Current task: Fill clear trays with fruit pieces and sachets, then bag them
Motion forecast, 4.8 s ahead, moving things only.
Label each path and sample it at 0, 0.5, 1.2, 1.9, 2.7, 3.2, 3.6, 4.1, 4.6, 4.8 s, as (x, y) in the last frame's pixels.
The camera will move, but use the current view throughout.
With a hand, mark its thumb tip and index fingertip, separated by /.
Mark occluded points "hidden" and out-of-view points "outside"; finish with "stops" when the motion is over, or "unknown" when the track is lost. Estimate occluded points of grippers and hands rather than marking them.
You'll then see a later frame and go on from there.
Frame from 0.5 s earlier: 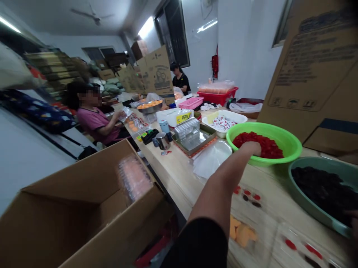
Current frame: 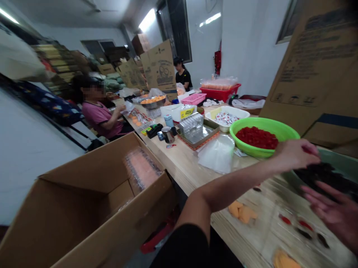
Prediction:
handful of red fruit pieces: (309, 152) outside (287, 197) (304, 205) outside outside outside outside outside outside
left hand: (315, 158)/(313, 156) outside (290, 201)/(292, 202) (300, 203)/(311, 207) (278, 203)/(284, 203) (317, 224)/(316, 226) (316, 224)/(314, 227) outside outside outside

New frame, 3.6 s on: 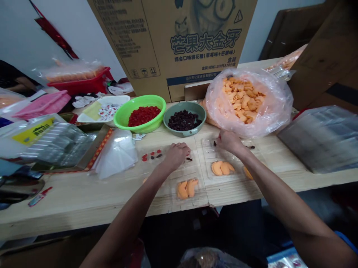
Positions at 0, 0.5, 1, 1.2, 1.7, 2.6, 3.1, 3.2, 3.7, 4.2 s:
handful of red fruit pieces: (211, 144) (208, 143) (210, 144) (212, 144) (213, 140) (220, 135) (213, 140) (213, 140) (219, 140) (259, 143)
left hand: (188, 153)/(189, 155) (201, 142)/(203, 144) (208, 145)/(209, 148) (206, 146)/(209, 148) (218, 138)/(217, 133) (203, 142)/(206, 143) (207, 139)/(209, 140) (209, 139)/(211, 140) (213, 139)/(213, 140) (221, 138)/(221, 140)
right hand: (220, 140)/(221, 138) (218, 139)/(216, 138) (212, 148)/(213, 142) (218, 146)/(217, 144) (215, 147)/(209, 133) (223, 138)/(216, 138) (226, 139)/(221, 133) (228, 139)/(223, 134) (239, 144)/(231, 141) (261, 148)/(253, 146)

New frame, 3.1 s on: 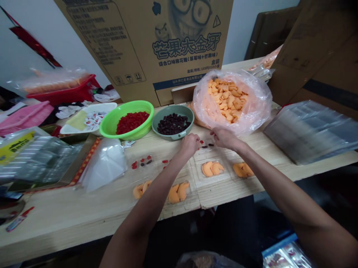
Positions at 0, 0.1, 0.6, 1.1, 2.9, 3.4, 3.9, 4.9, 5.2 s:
handful of red fruit pieces: (202, 141) (203, 142) (208, 141) (245, 141) (202, 146) (202, 146) hidden hidden hidden
handful of red fruit pieces: hidden hidden hidden hidden hidden (137, 115) (215, 139) (228, 139) (226, 142)
left hand: (196, 141)/(199, 142) (198, 141)/(200, 142) (202, 140)/(202, 141) (209, 139)/(210, 141) (139, 125)/(138, 124) (141, 114)/(141, 111) (218, 137)/(220, 132) (223, 139)/(225, 137) (222, 140)/(226, 141)
right hand: (214, 140)/(209, 134) (216, 140)/(211, 135) (226, 144)/(219, 142) (247, 146)/(240, 144) unknown

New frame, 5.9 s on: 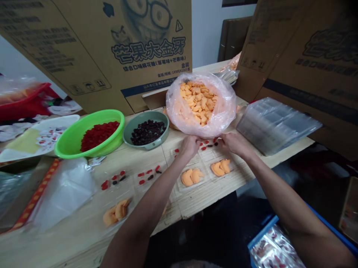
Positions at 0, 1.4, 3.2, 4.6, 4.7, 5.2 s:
clear tray with orange slices: (116, 201) (116, 201) (116, 201) (118, 210) (119, 211) (123, 209)
left hand: (196, 141)/(199, 142) (183, 148)/(187, 149) (70, 232)/(54, 222) (107, 247)/(109, 235) (108, 246)/(107, 235) (102, 237)/(110, 231)
right hand: (221, 142)/(217, 140) (222, 148)/(218, 148) (69, 116)/(81, 115) (136, 222)/(119, 226) (136, 224)/(121, 226) (132, 227)/(121, 230)

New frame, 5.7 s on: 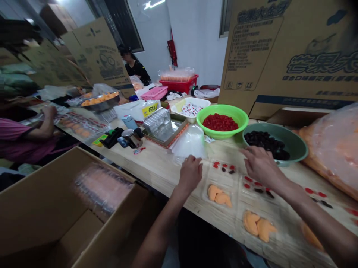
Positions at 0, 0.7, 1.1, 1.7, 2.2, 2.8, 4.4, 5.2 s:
white and red sachet: hidden hidden hidden (211, 161) (218, 175) hidden hidden hidden
white and red sachet: hidden hidden (207, 144) (229, 165) (229, 179) stops
white and red sachet: hidden hidden hidden hidden (238, 178) (243, 168) hidden hidden
left hand: (201, 165)/(203, 161) (199, 155)/(191, 146) (177, 148)/(178, 147) (214, 156)/(213, 155) (214, 170)/(219, 168) (224, 191)/(223, 178) (195, 118)/(193, 118) (204, 110)/(202, 109)
right hand: (247, 161)/(239, 154) (201, 145)/(200, 140) (209, 148)/(207, 146) (224, 162)/(222, 157) (247, 178)/(233, 168) (248, 174)/(239, 171) (222, 152)/(209, 144) (221, 151)/(209, 142)

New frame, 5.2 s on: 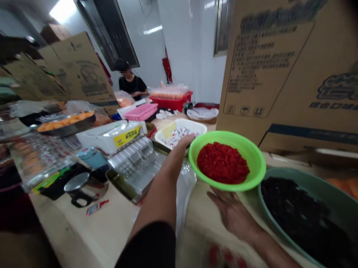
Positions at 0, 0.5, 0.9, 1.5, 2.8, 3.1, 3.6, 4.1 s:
handful of white and red sachets: hidden (186, 153) (206, 210) (196, 225) stops
white and red sachet: hidden hidden hidden (230, 213) outside outside outside outside
left hand: (200, 136)/(197, 134) (188, 152)/(190, 147) (202, 214)/(206, 201) (180, 211)/(182, 205) outside outside outside (136, 228)/(137, 210)

